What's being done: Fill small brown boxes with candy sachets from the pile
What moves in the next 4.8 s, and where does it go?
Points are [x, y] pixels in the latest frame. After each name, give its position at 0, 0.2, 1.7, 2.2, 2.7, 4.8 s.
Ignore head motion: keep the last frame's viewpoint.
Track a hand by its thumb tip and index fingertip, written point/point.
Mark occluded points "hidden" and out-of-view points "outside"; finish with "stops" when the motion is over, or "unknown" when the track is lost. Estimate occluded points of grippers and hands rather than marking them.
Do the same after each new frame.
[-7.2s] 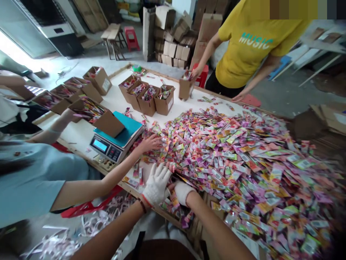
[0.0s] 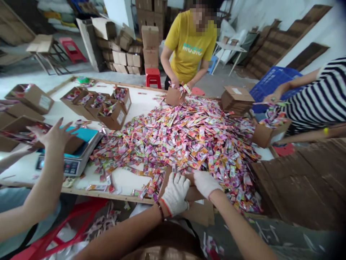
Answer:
small brown cardboard box: [183, 186] [181, 185] [121, 171] [126, 171] [116, 172] [118, 178]
left hand: [192, 205]/[189, 182] [193, 201]/[196, 176] [118, 175]/[117, 175] [123, 175]/[128, 174] [114, 173]/[116, 162] [109, 174]/[109, 169]

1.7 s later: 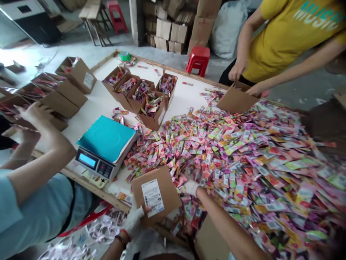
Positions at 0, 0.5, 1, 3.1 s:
small brown cardboard box: [155, 194] [161, 199] [155, 217] [153, 214]
left hand: [153, 207]/[148, 194] [160, 211]/[162, 199] [152, 215]/[154, 195] [144, 205]/[143, 191]

